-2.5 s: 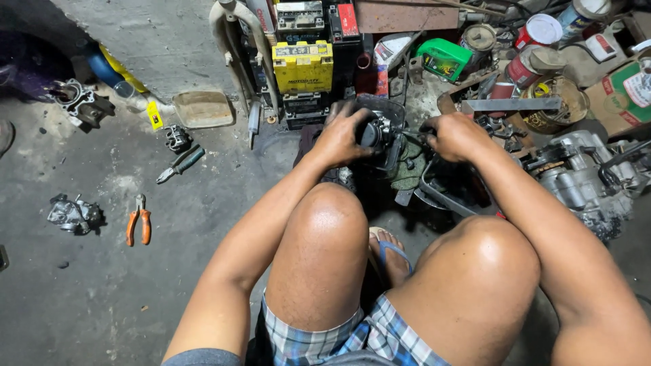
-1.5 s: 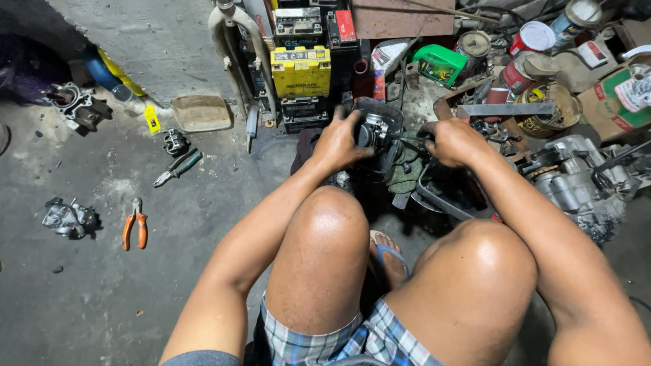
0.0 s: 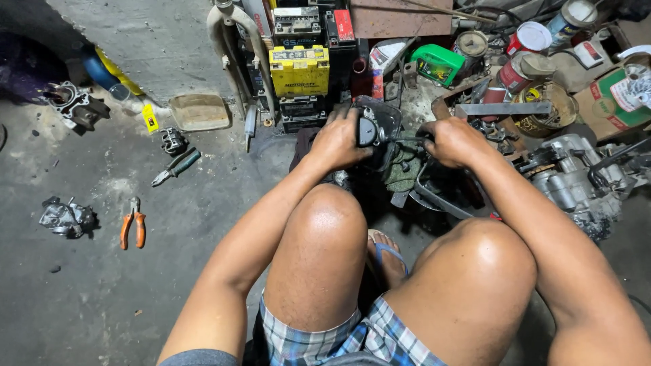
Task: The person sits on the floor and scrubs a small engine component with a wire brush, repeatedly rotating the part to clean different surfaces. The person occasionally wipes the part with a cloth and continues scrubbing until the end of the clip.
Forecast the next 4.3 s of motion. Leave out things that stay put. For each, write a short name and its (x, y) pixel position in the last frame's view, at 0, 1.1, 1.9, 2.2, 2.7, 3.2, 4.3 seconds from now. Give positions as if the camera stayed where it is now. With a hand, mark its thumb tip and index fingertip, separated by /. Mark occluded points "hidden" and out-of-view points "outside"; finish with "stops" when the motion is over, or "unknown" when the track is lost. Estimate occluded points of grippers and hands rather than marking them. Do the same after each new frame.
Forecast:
carburetor with round black cap: (370, 129) (356, 105) (348, 101) (345, 100) (355, 102) (355, 100) (361, 105)
toothbrush-style cleaning brush: (413, 139) (421, 100) (416, 110) (421, 108) (427, 129) (463, 110) (440, 105)
left hand: (369, 153)/(355, 113) (371, 124)/(348, 95) (368, 116)/(341, 96) (365, 112)/(340, 96) (367, 119)/(344, 99) (360, 115)/(338, 100) (354, 112)/(342, 103)
right hand: (428, 146)/(425, 135) (449, 113)/(453, 104) (436, 119)/(437, 111) (442, 117)/(444, 111) (436, 137)/(437, 127) (471, 118)/(471, 107) (464, 110)/(471, 110)

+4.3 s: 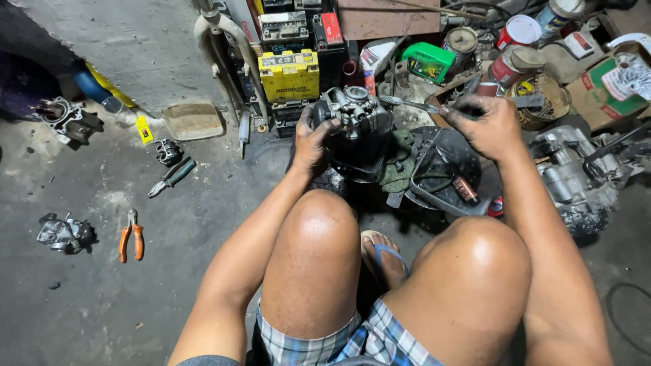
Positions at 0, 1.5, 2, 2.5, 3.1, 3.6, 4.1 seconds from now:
carburetor with round black cap: (347, 112) (356, 117) (358, 119) (362, 129) (356, 122) (355, 120) (345, 120)
toothbrush-style cleaning brush: (425, 107) (418, 98) (423, 99) (404, 105) (417, 122) (414, 141) (413, 107)
left hand: (340, 119)/(327, 111) (363, 146)/(348, 107) (363, 149)/(350, 108) (364, 156)/(359, 113) (362, 146)/(346, 96) (362, 144)/(344, 98) (356, 140)/(336, 101)
right hand: (449, 111)/(456, 111) (441, 109)/(447, 102) (442, 109)/(448, 103) (429, 115)/(432, 107) (439, 129)/(439, 123) (420, 149)/(420, 142) (443, 117)/(444, 110)

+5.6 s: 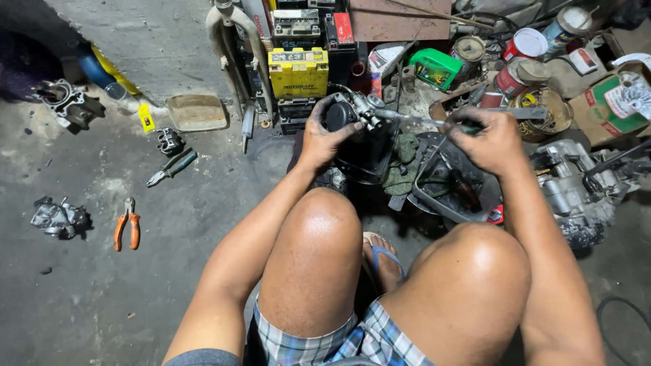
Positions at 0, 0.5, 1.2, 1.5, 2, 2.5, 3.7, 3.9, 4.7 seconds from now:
carburetor with round black cap: (350, 113) (369, 135) (377, 136) (378, 137) (389, 133) (377, 139) (372, 124) stops
toothbrush-style cleaning brush: (422, 121) (421, 134) (415, 149) (416, 154) (417, 151) (425, 146) (426, 137) (427, 132) (423, 139)
left hand: (363, 129)/(339, 99) (367, 161)/(369, 116) (379, 161)/(376, 116) (378, 154)/(372, 118) (378, 154)/(368, 114) (373, 159)/(362, 119) (359, 152)/(355, 111) (358, 152)/(353, 101) (356, 151)/(350, 102)
right hand: (450, 132)/(452, 123) (439, 142)/(440, 129) (428, 158)/(428, 148) (426, 167)/(429, 158) (422, 162)/(435, 161) (440, 165)/(440, 157) (439, 155)/(439, 149) (443, 156)/(447, 146) (436, 158)/(440, 149)

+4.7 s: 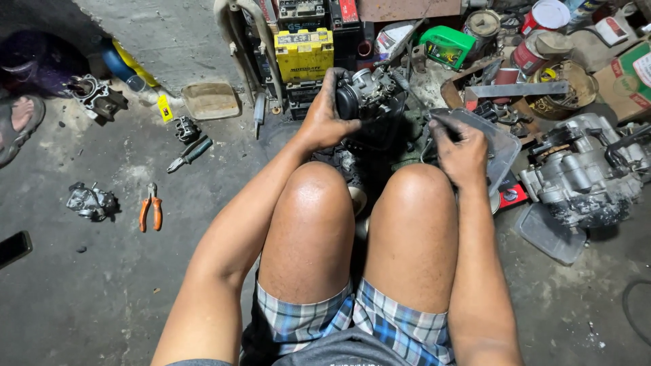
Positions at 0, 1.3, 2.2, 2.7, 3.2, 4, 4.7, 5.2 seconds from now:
toothbrush-style cleaning brush: (421, 107) (413, 106) (423, 100) (424, 100) (422, 101) (425, 97) (417, 141) (420, 139)
left hand: (353, 122)/(345, 71) (354, 127)/(353, 75) (354, 123)/(346, 73) (353, 121)/(347, 73) (352, 120)/(343, 69) (352, 118)/(333, 63) (353, 119)/(342, 69) (356, 120)/(347, 68)
right hand: (434, 127)/(438, 117) (428, 124)/(433, 113) (440, 123)/(442, 114) (439, 123)/(443, 113) (439, 124)/(445, 114) (440, 123)/(442, 113) (424, 146)/(422, 139) (425, 143)/(425, 137)

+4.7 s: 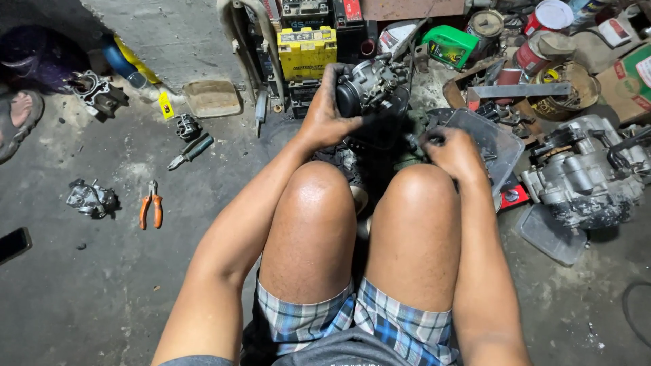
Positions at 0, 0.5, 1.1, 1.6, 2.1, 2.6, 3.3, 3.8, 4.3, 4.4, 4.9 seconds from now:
toothbrush-style cleaning brush: (421, 141) (424, 139) (408, 116) (413, 118) (409, 104) (408, 119) (430, 127) (412, 105) (411, 116) (413, 110) (413, 115)
left hand: (357, 119)/(347, 68) (360, 120)/(352, 67) (356, 126)/(359, 71) (359, 122)/(360, 74) (362, 119)/(362, 71) (358, 117)/(358, 71) (354, 117)/(357, 66) (357, 115)/(359, 68) (365, 119)/(364, 73) (365, 118)/(365, 72) (353, 119)/(368, 78)
right hand: (428, 146)/(426, 140) (428, 144)/(429, 138) (429, 134)/(432, 121) (430, 135)/(430, 125) (426, 121)/(432, 110) (424, 134)/(430, 123) (441, 137)/(441, 129) (433, 124)/(438, 114) (429, 132)/(439, 120) (431, 125)/(440, 115) (430, 130)/(433, 126)

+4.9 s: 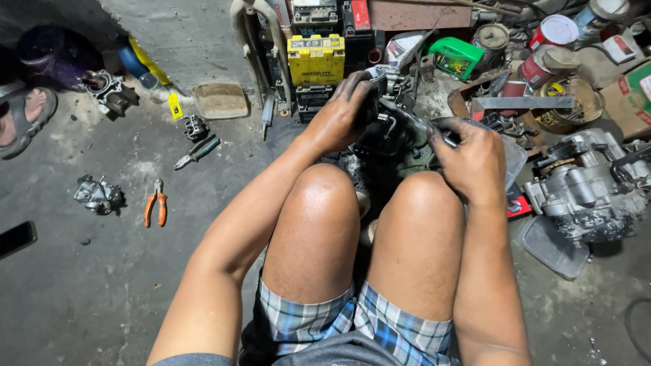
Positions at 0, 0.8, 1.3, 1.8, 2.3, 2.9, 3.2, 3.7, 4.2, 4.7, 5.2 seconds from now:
toothbrush-style cleaning brush: (417, 122) (416, 119) (417, 121) (421, 119) (423, 114) (413, 121) (417, 100) (415, 101) (416, 105) (405, 107) (407, 101)
right hand: (434, 137)/(437, 133) (435, 138)/(438, 129) (436, 137)/(439, 133) (436, 136)/(440, 130) (439, 133)/(441, 130) (432, 141)/(436, 133) (433, 120)/(436, 117) (427, 123)/(432, 121) (422, 122)/(428, 134) (413, 131)/(421, 143) (417, 126)/(425, 135)

